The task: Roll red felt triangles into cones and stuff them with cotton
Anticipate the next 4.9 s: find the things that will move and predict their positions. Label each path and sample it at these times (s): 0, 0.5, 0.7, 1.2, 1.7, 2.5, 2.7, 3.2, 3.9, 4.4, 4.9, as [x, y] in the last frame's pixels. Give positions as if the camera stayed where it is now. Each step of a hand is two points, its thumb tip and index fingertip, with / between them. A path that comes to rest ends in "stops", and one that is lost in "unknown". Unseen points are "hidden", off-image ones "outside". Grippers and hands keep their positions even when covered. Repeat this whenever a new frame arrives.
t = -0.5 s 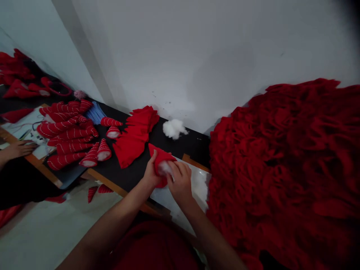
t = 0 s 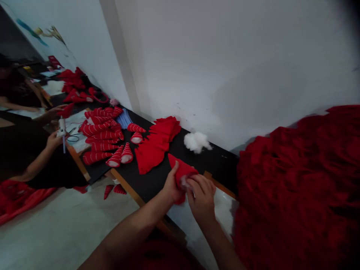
red felt cone: [182, 171] [181, 165] [178, 165] [173, 164] [163, 163] [177, 162] [178, 161] [178, 162] [174, 159] [170, 160] [174, 165]
small cotton wad: [185, 181] [185, 175] [185, 173] [175, 174] [165, 174] [180, 179] [178, 176] hidden hidden hidden hidden
left hand: [179, 162]/[191, 168] [176, 158]/[184, 163] [172, 155]/[180, 161] [167, 155]/[175, 158] [162, 157]/[169, 162] [175, 161]/[177, 159] [178, 161]/[182, 161] [180, 163]/[185, 156] [173, 156]/[176, 151] [167, 150]/[174, 149] [173, 159]/[179, 153]
right hand: [190, 185]/[187, 179] [184, 183]/[177, 174] [194, 185]/[193, 173] [181, 179]/[182, 169] [169, 174]/[165, 169] [198, 173]/[193, 165] [188, 182]/[183, 170] [165, 183]/[170, 165] [171, 175]/[168, 162] [165, 178]/[165, 161] [162, 185]/[164, 163]

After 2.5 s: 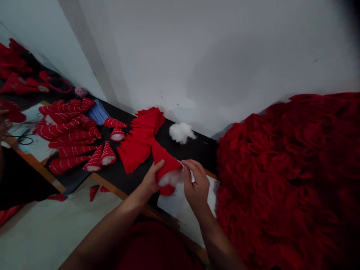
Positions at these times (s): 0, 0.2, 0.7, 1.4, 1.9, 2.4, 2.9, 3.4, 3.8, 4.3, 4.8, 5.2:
red felt cone: [165, 162] [166, 160] [166, 161] [163, 159] [158, 161] [162, 165] [164, 166] [165, 163] [159, 164] [162, 165] [162, 167] [164, 159]
left hand: [164, 160]/[164, 157] [167, 159]/[170, 159] [168, 164]/[172, 153] [161, 157]/[163, 150] [153, 150]/[160, 147] [161, 160]/[166, 152] [156, 152]/[166, 152] [159, 153]/[167, 150] [153, 152]/[159, 145] [159, 155]/[165, 145] [155, 154]/[160, 150] [159, 157]/[169, 158]
right hand: [187, 171]/[182, 164] [179, 181]/[173, 170] [155, 185]/[158, 166] [160, 176]/[156, 164] [154, 180]/[153, 163] [151, 188]/[151, 165] [157, 185]/[157, 168] [153, 182]/[156, 159] [154, 179]/[152, 162] [152, 182]/[152, 161] [156, 182]/[159, 164] [158, 176]/[159, 164]

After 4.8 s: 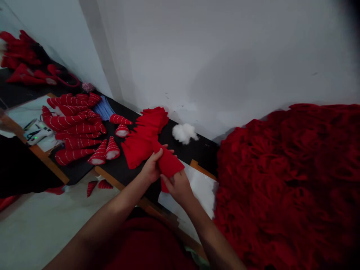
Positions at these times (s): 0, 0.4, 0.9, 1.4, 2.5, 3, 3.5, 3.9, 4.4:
red felt cone: [169, 161] [170, 155] [172, 153] [169, 150] [173, 150] [172, 152] [176, 151] [181, 154] [178, 156]
small cotton wad: hidden hidden [173, 161] [171, 156] [180, 160] [210, 160] [202, 161] [188, 166] [191, 162]
left hand: [163, 148]/[167, 146] [166, 152]/[175, 154] [165, 149]/[174, 153] [161, 147]/[171, 149] [178, 154]/[176, 154] [168, 148]/[173, 150] [169, 147]/[177, 150] [178, 157]/[174, 152] [176, 162]/[175, 155]
right hand: [163, 175]/[166, 158] [164, 170]/[166, 159] [177, 171]/[177, 161] [180, 158]/[179, 150] [181, 161]/[178, 159] [218, 164]/[217, 159] [201, 163]/[202, 159] [190, 169]/[187, 162] [193, 167]/[192, 159]

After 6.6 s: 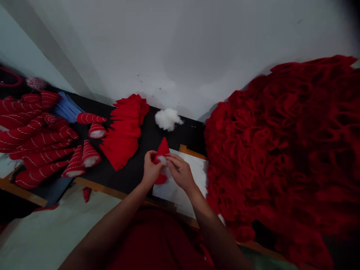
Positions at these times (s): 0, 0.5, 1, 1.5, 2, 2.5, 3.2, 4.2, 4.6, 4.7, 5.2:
red felt cone: [163, 151] [163, 151] [170, 154] [164, 152] [168, 153] [169, 153] [158, 158] [156, 156] [156, 156] [156, 157] [153, 153]
small cotton wad: [161, 160] [161, 162] [163, 165] [166, 167] [165, 167] [165, 167] hidden [155, 174] [154, 175] [153, 174] [150, 172]
left hand: [161, 162]/[158, 154] [157, 160]/[156, 156] [167, 168]/[166, 156] [159, 159]/[159, 156] [164, 163]/[161, 153] [159, 155]/[161, 151] [153, 149]/[161, 144] [150, 147]/[159, 144] [150, 147]/[158, 145] [150, 147]/[157, 146] [146, 145]/[154, 143]
right hand: [168, 162]/[163, 158] [166, 164]/[167, 164] [174, 159]/[177, 156] [168, 169]/[168, 158] [172, 160]/[173, 156] [176, 161]/[177, 155] [159, 173]/[156, 158] [160, 176]/[154, 161] [157, 176]/[153, 159] [156, 177]/[152, 160] [156, 175]/[149, 161]

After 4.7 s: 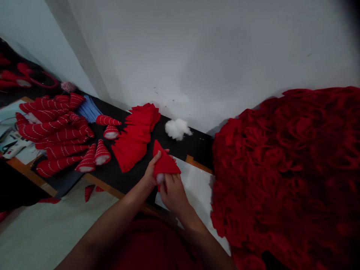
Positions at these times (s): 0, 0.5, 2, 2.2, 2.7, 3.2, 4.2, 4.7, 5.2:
red felt cone: [165, 162] [163, 158] [158, 157] [158, 156] [161, 163] [158, 160] [160, 154] [162, 151] [165, 155]
small cotton wad: [160, 178] [159, 176] [158, 176] [157, 174] [163, 181] [160, 176] [162, 166] [162, 160] [165, 167]
left hand: [160, 152]/[167, 152] [157, 150]/[165, 149] [155, 151]/[160, 146] [153, 149]/[158, 146] [157, 156]/[164, 152] [154, 152]/[161, 150] [159, 150]/[165, 149] [155, 145]/[163, 146] [160, 149]/[165, 148]
right hand: [163, 182]/[161, 164] [164, 180]/[159, 165] [155, 179]/[156, 163] [158, 178]/[156, 166] [171, 171]/[163, 166] [168, 177]/[161, 166] [164, 161]/[163, 149] [184, 144]/[181, 139] [172, 160]/[168, 154]

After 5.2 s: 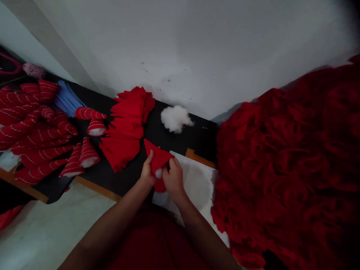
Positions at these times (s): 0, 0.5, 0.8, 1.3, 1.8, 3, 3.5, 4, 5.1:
red felt cone: [158, 158] [157, 164] [154, 165] [159, 167] [160, 166] [162, 145] [180, 130] [184, 135] [170, 166]
small cotton wad: [159, 173] [160, 178] [157, 178] [160, 181] [157, 179] [163, 157] [179, 137] [183, 147] [167, 180]
large white cotton clump: [176, 119] [176, 119] [176, 119] [176, 119] [176, 119] [171, 119] [167, 123] stops
left hand: [152, 150]/[159, 148] [154, 155]/[161, 157] [151, 155]/[159, 157] [154, 158]/[161, 160] [153, 156]/[161, 160] [153, 137]/[166, 137] [176, 122]/[180, 125] [179, 127]/[187, 131] [157, 169]/[160, 165]
right hand: [166, 164]/[162, 158] [169, 169]/[162, 169] [164, 177]/[156, 168] [167, 180]/[160, 173] [164, 183]/[157, 174] [182, 120]/[181, 120] [189, 134]/[187, 134] [194, 144]/[193, 142] [174, 173]/[178, 162]

